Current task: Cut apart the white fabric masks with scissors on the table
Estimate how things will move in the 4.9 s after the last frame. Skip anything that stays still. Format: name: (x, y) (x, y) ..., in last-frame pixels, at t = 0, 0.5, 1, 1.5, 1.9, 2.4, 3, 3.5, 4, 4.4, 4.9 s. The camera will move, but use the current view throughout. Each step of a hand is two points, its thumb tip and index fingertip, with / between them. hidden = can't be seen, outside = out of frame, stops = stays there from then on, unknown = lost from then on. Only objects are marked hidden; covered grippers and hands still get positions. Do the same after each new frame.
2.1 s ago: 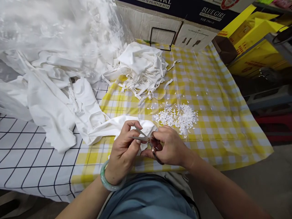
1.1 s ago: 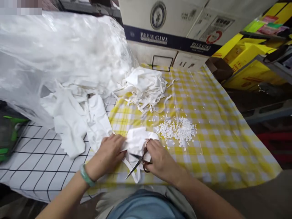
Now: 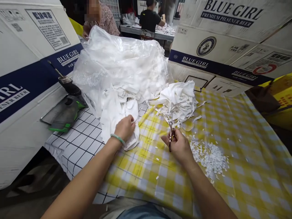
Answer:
metal scissors: (172, 130) (175, 136) (151, 142) (196, 133) (252, 163) (186, 159) (185, 170) (184, 169) (196, 170) (212, 172) (180, 158)
white fabric mask: (131, 122) (148, 139) (140, 140) (154, 137) (174, 176) (151, 166) (149, 159) (148, 159) (153, 157) (157, 158) (152, 167)
left hand: (140, 123)/(139, 125) (135, 123)/(143, 119) (146, 131)/(146, 133) (163, 158)/(164, 165) (187, 218)/outside (175, 154)/(178, 167) (178, 159)/(181, 171) (178, 159)/(181, 171) (194, 157)/(193, 169) (198, 165)/(199, 177) (154, 138)/(156, 140)
right hand: (162, 136)/(170, 137) (167, 141)/(170, 142) (148, 146)/(153, 139) (178, 144)/(181, 139) (204, 177)/(201, 163) (176, 168)/(185, 163) (177, 180)/(191, 184) (177, 177)/(192, 184) (188, 171)/(202, 186) (191, 174)/(198, 169) (166, 157)/(173, 152)

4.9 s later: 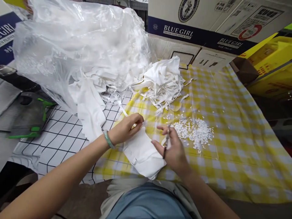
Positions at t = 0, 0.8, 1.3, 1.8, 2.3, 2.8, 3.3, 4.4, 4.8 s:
metal scissors: (167, 139) (167, 112) (144, 121) (164, 143) (164, 146) (166, 146) (195, 140) (131, 107) (159, 120)
white fabric mask: (143, 152) (143, 147) (146, 155) (154, 153) (155, 151) (156, 151) (153, 150) (163, 73) (163, 73)
white fabric mask: (90, 109) (90, 109) (90, 109) (90, 109) (90, 109) (90, 109) (90, 109) (92, 108) (146, 150)
left hand: (140, 124)/(142, 126) (122, 145)/(131, 152) (146, 134)/(152, 142) (152, 136)/(157, 146) (155, 139)/(161, 145) (159, 140)/(164, 148) (159, 147)/(156, 144) (104, 113)/(102, 114) (154, 165)/(152, 163)
right hand: (153, 141)/(160, 134) (144, 132)/(152, 121) (135, 137)/(138, 132) (155, 153)/(171, 150) (155, 155)/(172, 154) (158, 153)/(175, 156) (177, 147)/(187, 139) (122, 111)/(131, 107) (145, 128)/(153, 122)

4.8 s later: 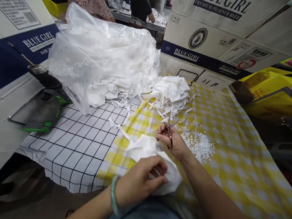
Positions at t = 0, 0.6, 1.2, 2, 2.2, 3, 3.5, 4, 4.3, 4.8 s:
metal scissors: (169, 130) (155, 156) (152, 144) (144, 131) (164, 139) (172, 153) (173, 153) (193, 155) (202, 146) (167, 146)
white fabric mask: (153, 157) (147, 157) (150, 152) (151, 165) (153, 163) (162, 152) (163, 152) (162, 146) (161, 150) (144, 131)
left hand: (163, 173)/(161, 170) (127, 142)/(131, 143) (130, 147)/(131, 150) (147, 145)/(153, 153) (151, 139)/(156, 147) (167, 146)/(172, 156) (168, 147)/(173, 155) (191, 143)/(193, 153) (168, 113)/(172, 123) (143, 136)/(137, 138)
right hand: (155, 136)/(162, 131) (152, 158)/(153, 154) (144, 148)/(145, 139) (137, 144)/(143, 144) (150, 145)/(155, 144) (162, 164)/(177, 164) (163, 161)/(178, 165) (184, 155)/(198, 167) (186, 147)/(191, 145) (160, 149)/(164, 146)

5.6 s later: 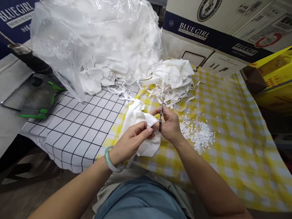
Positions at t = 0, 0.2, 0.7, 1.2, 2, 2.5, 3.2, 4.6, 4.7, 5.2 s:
metal scissors: (161, 114) (163, 120) (167, 138) (168, 140) (170, 140) (188, 145) (191, 67) (125, 90) (126, 87) (140, 91)
white fabric mask: (141, 125) (141, 128) (132, 133) (133, 132) (133, 132) (136, 132) (163, 89) (174, 71) stops
left hand: (152, 130)/(154, 134) (155, 129)/(157, 135) (158, 128)/(164, 135) (160, 133)/(166, 139) (165, 133)/(169, 141) (179, 135)/(180, 145) (169, 67)/(169, 64) (116, 81)/(117, 81) (116, 76)/(117, 77) (125, 89)/(128, 92)
right hand: (154, 121)/(154, 116) (151, 128)/(155, 124) (156, 146)/(166, 142) (157, 147)/(173, 149) (161, 145)/(176, 151) (179, 145)/(191, 156) (178, 73)/(184, 64) (128, 95)/(127, 91) (128, 92)/(128, 89) (129, 95)/(137, 95)

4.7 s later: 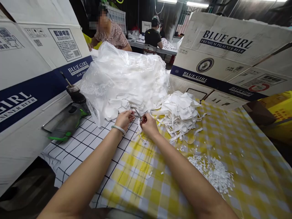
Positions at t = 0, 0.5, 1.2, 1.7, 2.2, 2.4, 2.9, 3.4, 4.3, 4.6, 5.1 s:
metal scissors: (140, 117) (155, 124) (188, 169) (173, 142) (166, 145) (170, 151) (192, 180) (190, 181) (203, 185) (222, 187) (168, 192)
white fabric mask: hidden (136, 112) (159, 161) (165, 164) (175, 190) (175, 188) (166, 169) (167, 167) (176, 169) (171, 167) (158, 171)
left hand: (133, 107)/(133, 107) (142, 121)/(143, 123) (150, 133)/(158, 131) (154, 154)/(153, 155) (176, 179)/(181, 190) (173, 164)/(177, 180) (184, 170)/(186, 185) (184, 172)/(191, 184) (202, 174)/(205, 187) (211, 192)/(208, 197) (141, 173)/(143, 176)
right hand: (141, 121)/(142, 118) (145, 127)/(151, 126) (178, 171)/(184, 169) (162, 145)/(164, 143) (159, 165)/(158, 156) (167, 169)/(162, 165) (181, 190)/(198, 192) (182, 189)/(198, 194) (195, 186)/(212, 204) (206, 180)/(214, 186) (168, 184)/(168, 178)

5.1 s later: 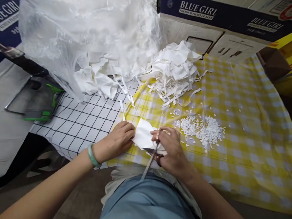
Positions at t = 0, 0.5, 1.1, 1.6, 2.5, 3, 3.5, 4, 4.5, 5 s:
metal scissors: (155, 151) (146, 135) (151, 135) (171, 135) (172, 139) (183, 139) (196, 146) (198, 45) (153, 72) (157, 120)
white fabric mask: (146, 135) (142, 133) (142, 130) (152, 146) (159, 144) (144, 142) (156, 144) (176, 62) (178, 58) (178, 58)
white fabric mask: hidden hidden hidden hidden hidden hidden hidden hidden (112, 70) (137, 113)
left hand: (129, 139)/(131, 141) (121, 148)/(124, 148) (134, 144)/(137, 155) (146, 125)/(153, 132) (163, 134)/(172, 137) (178, 131)/(182, 139) (148, 143)/(147, 145) (175, 64)/(169, 57) (128, 79)/(127, 83) (151, 153)/(154, 148)
right hand: (156, 144)/(156, 140) (150, 138)/(148, 135) (140, 142)/(141, 136) (153, 137)/(160, 131) (161, 147)/(177, 149) (172, 142)/(188, 152) (178, 152)/(188, 138) (194, 57)/(200, 48) (145, 81)/(153, 79) (144, 130)/(149, 124)

